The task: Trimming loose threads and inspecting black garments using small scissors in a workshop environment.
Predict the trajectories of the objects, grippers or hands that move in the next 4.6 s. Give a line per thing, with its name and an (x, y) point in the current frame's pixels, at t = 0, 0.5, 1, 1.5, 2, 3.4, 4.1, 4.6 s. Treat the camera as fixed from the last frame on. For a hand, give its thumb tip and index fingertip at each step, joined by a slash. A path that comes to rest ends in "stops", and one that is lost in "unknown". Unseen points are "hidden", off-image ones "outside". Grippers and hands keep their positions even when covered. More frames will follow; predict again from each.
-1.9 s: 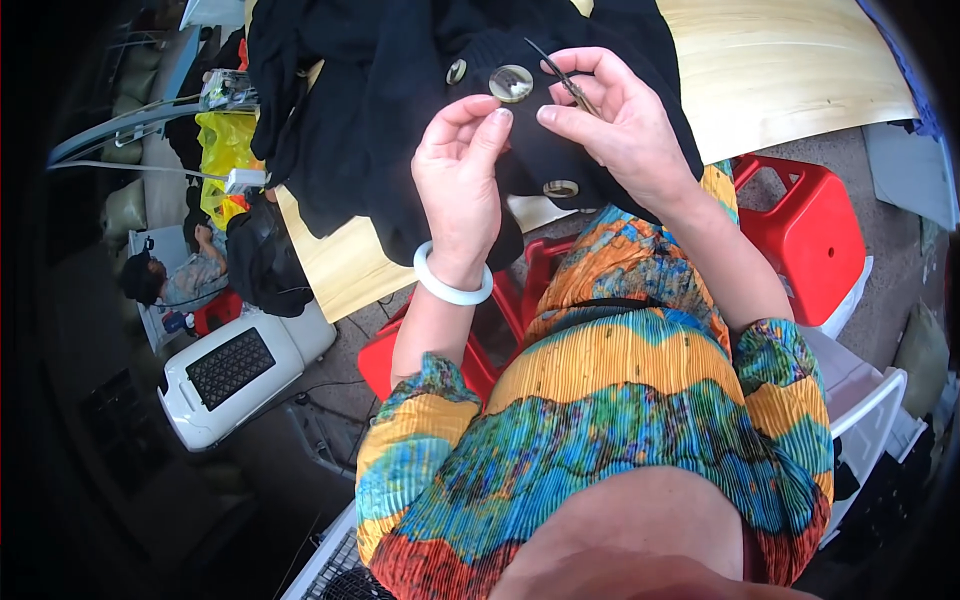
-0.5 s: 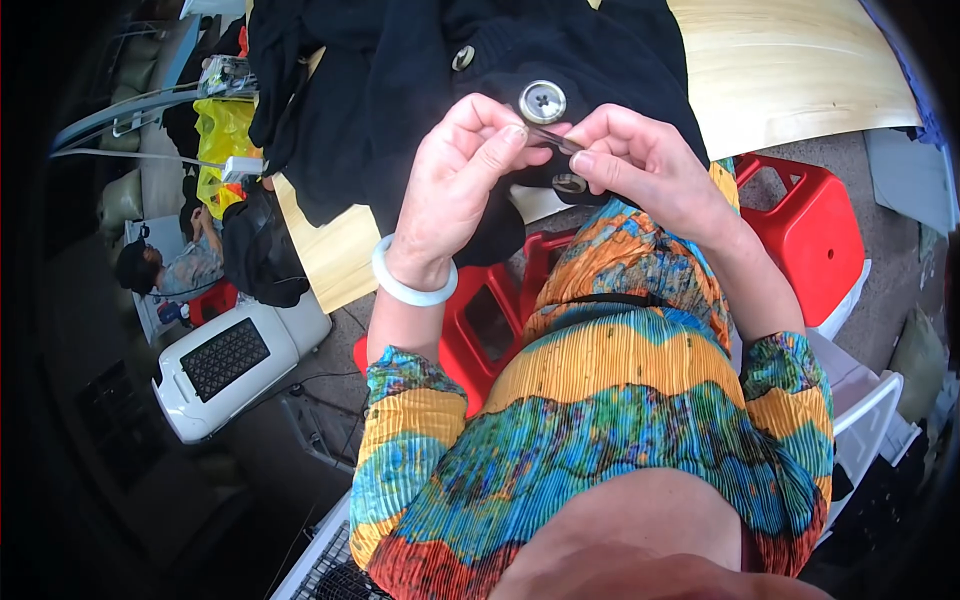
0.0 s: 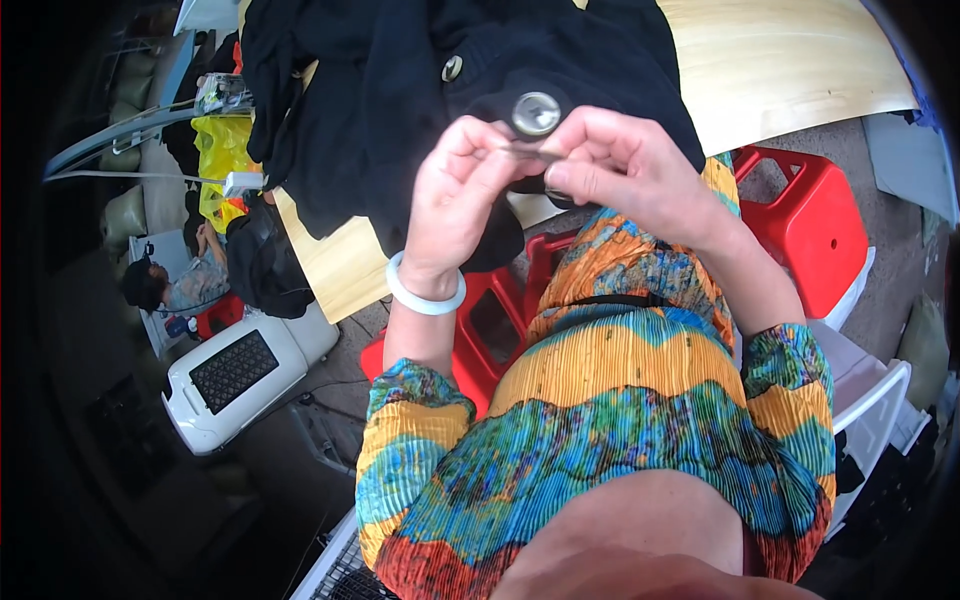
small thread scissors: (537, 151) (582, 111) (592, 44) (646, 39) (580, 44) (571, 56) (580, 60) (569, 120)
black garment with large buttons: (502, 82) (506, 105) (513, 86) (509, 93) (523, 93) (517, 97) (529, 103) (520, 66)
left hand: (502, 148)/(508, 146) (422, 136)/(445, 123) (438, 106)/(459, 102) (462, 142)/(471, 74) (492, 110)/(494, 75) (513, 122)/(506, 98) (510, 115)/(513, 111) (495, 95)/(505, 102)
right hand: (556, 173)/(554, 170) (554, 147)/(559, 98) (554, 69)/(559, 44) outside (549, 68)/(549, 53) (550, 92)/(548, 78) (559, 89)/(552, 76) (587, 134)/(578, 145)

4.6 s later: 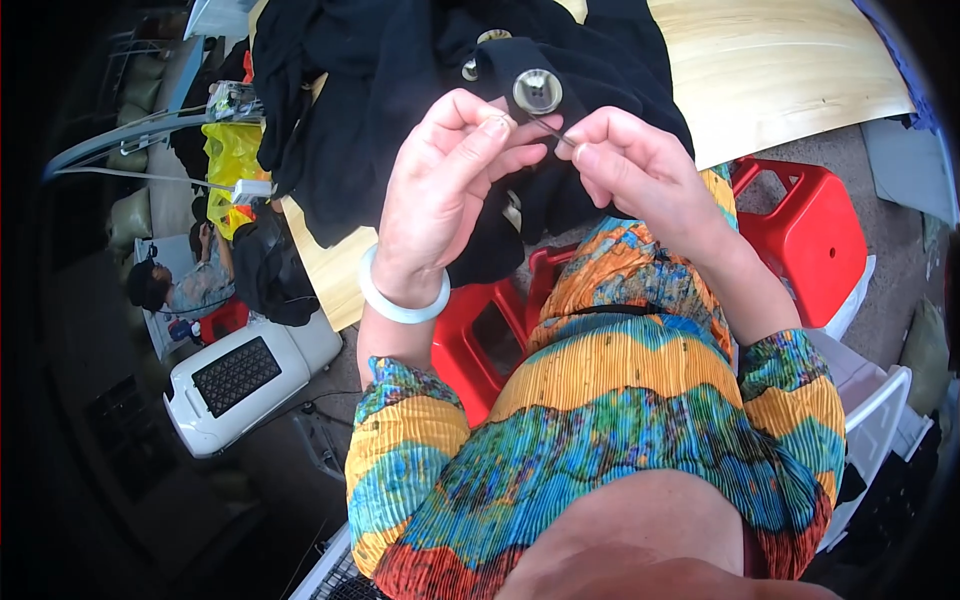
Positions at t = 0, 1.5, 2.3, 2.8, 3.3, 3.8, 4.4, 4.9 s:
small thread scissors: (564, 138) (636, 43) (613, 82) (632, 89) (588, 164) (590, 137) (684, 73) (686, 67)
black garment with large buttons: (518, 87) (536, 110) (532, 94) (540, 101) (540, 75) (542, 74) (544, 106) (551, 102)
left hand: (494, 114)/(504, 121) (502, 126)/(497, 77) (545, 129)/(529, 109) (519, 118)/(519, 118) (531, 113)/(538, 106) (558, 128)/(558, 129) (462, 90)/(474, 93) (534, 150)/(541, 119)
right hand: (581, 151)/(573, 161) (613, 52)/(610, 46) (571, 112)/(577, 90) (592, 101)/(603, 78) (598, 176)/(571, 182) (605, 144)/(578, 155) (679, 88)/(646, 80) (649, 65)/(647, 59)

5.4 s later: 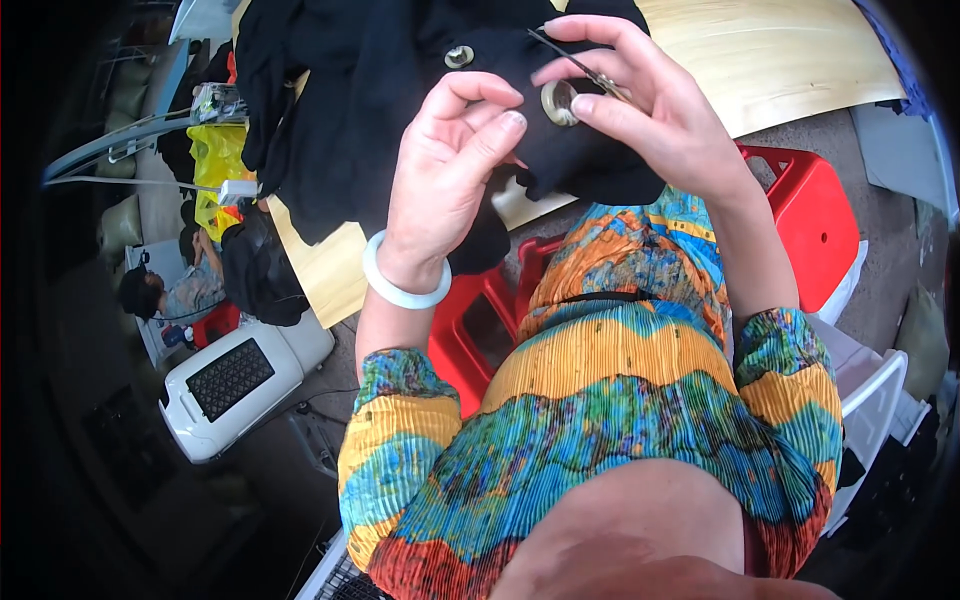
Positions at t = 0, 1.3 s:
small thread scissors: (598, 79) (580, 111)
black garment with large buttons: (525, 90) (529, 56)
left hand: (519, 121)/(517, 90) (526, 85)/(537, 85)
right hand: (571, 105)/(558, 27) (598, 123)/(584, 137)

